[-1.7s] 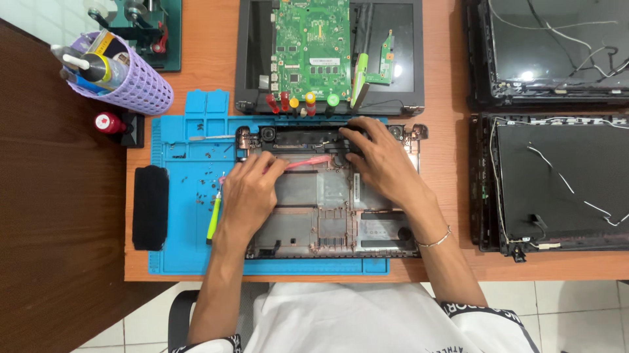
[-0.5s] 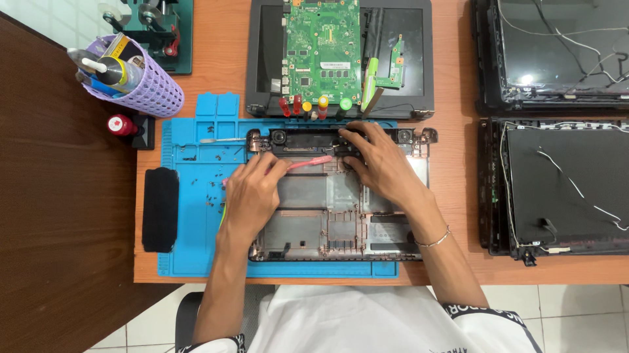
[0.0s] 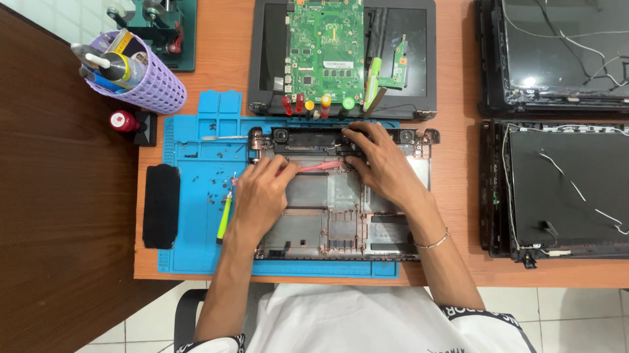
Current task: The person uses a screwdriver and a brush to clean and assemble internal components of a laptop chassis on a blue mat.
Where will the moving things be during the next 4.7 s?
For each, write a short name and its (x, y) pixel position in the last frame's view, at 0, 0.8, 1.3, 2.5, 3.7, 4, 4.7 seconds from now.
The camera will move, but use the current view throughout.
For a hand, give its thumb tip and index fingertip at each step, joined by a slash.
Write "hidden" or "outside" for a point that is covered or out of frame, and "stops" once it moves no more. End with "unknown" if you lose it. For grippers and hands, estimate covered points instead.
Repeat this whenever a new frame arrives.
pink toothbrush: (297, 170) (291, 172) (294, 174) (289, 164) (271, 169) (266, 169) (273, 163)
left hand: (280, 180)/(296, 167) (274, 182)/(289, 170) (276, 182)/(292, 172) (278, 171)/(286, 165) (256, 177)/(269, 167) (252, 178)/(264, 166) (260, 171)/(270, 162)
right hand: (349, 161)/(346, 130) (349, 161)/(347, 129) (350, 160)/(347, 129) (348, 160)/(345, 128) (331, 157)/(322, 127) stops

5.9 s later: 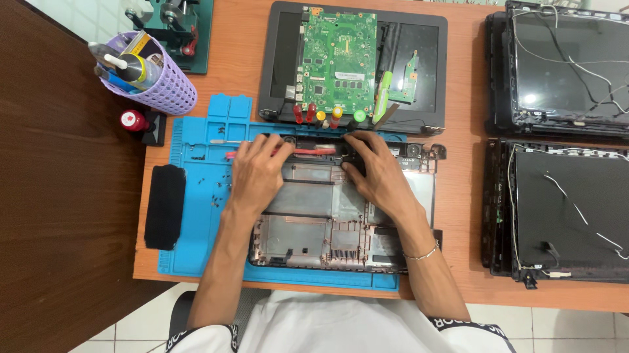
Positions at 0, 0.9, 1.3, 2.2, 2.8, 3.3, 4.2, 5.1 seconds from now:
pink toothbrush: (292, 152) (300, 148) (286, 147) (276, 145) (269, 151) (268, 154) (262, 150) (276, 160)
left hand: (275, 159)/(290, 147) (284, 157)/(299, 144) (270, 158)/(285, 143) (261, 153)/(274, 141) (253, 164)/(267, 150) (257, 164)/(267, 151) (259, 161)/(264, 152) (272, 173)/(274, 162)
right hand: (345, 166)/(347, 135) (342, 168)/(349, 137) (341, 167)/(345, 137) (332, 169)/(334, 136) stops

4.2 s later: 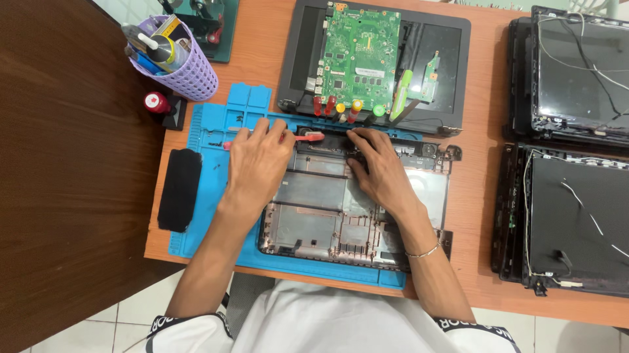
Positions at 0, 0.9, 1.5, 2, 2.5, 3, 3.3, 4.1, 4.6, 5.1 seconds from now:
pink toothbrush: (282, 140) (295, 151) (285, 146) (285, 142) (291, 146) (295, 147) (299, 149) (293, 154) (297, 160) (283, 157)
left hand: (278, 151)/(283, 142) (290, 164)/(293, 152) (279, 158)/(287, 147) (277, 148)/(287, 138) (276, 158)/(292, 143) (279, 154)/(296, 145) (283, 155)/(301, 146) (276, 163)/(294, 151) (280, 169)/(297, 159) (271, 161)/(284, 153)

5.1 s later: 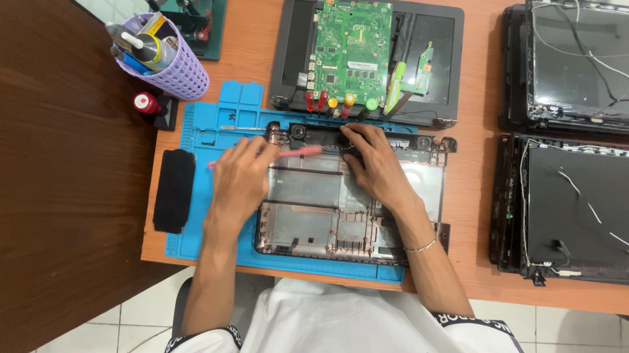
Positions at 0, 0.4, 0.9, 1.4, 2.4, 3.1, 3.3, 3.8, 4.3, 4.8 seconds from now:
pink toothbrush: (275, 155) (272, 149) (276, 158) (269, 159) (280, 176) (278, 171) (278, 169) (289, 173) (293, 167) (295, 163)
left hand: (263, 160)/(276, 151) (261, 158)/(274, 146) (263, 167)/(277, 156) (257, 170)/(273, 159) (268, 189)/(277, 175) (270, 177)/(279, 169) (271, 174)/(280, 167) (274, 178)/(288, 170) (276, 176)/(294, 164) (277, 174)/(295, 163)

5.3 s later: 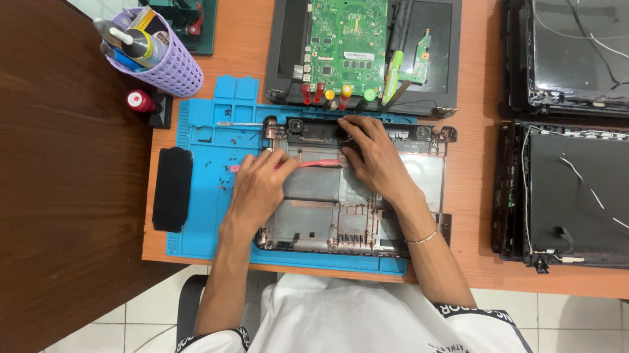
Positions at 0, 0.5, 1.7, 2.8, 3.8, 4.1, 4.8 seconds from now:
pink toothbrush: (295, 165) (279, 163) (250, 167) (245, 156) (247, 154) (256, 154) (255, 152)
left hand: (277, 172)/(295, 160) (262, 175)/(278, 161) (235, 176)/(251, 164) (234, 168)/(248, 152) (234, 163)/(247, 148) (242, 165)/(254, 149) (244, 160)/(255, 149)
right hand: (346, 151)/(341, 120) (343, 151)/(338, 121) (341, 152)/(336, 121) (335, 154)/(333, 123) (312, 167)/(314, 132) (309, 174)/(314, 132) (311, 173)/(316, 129)

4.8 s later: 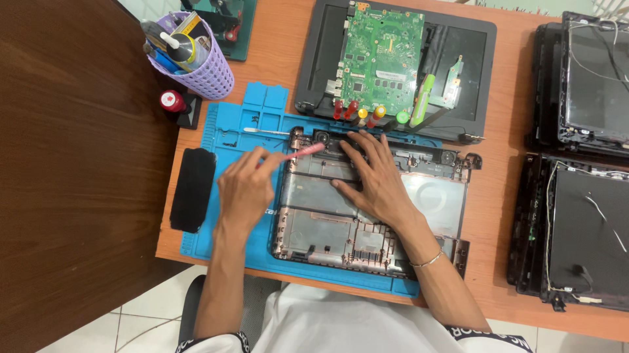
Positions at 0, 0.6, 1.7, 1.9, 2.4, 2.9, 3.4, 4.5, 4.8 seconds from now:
pink toothbrush: (281, 159) (279, 149) (282, 153) (277, 149) (288, 155) (288, 150) (287, 155) (316, 167) (310, 161)
left hand: (270, 165)/(282, 156) (270, 156)/(277, 147) (276, 159)/(280, 150) (270, 160)/(275, 147) (277, 163)/(284, 156) (279, 160)/(286, 152) (278, 162)/(282, 157) (312, 179)/(314, 174) (303, 183)/(304, 171)
right hand: (334, 184)/(342, 141) (333, 184)/(344, 140) (335, 183)/(344, 139) (334, 183)/(344, 139) (333, 181)/(344, 136) (334, 182)/(345, 136) (335, 184)/(347, 137) (337, 184)/(352, 132) (337, 185)/(353, 134)

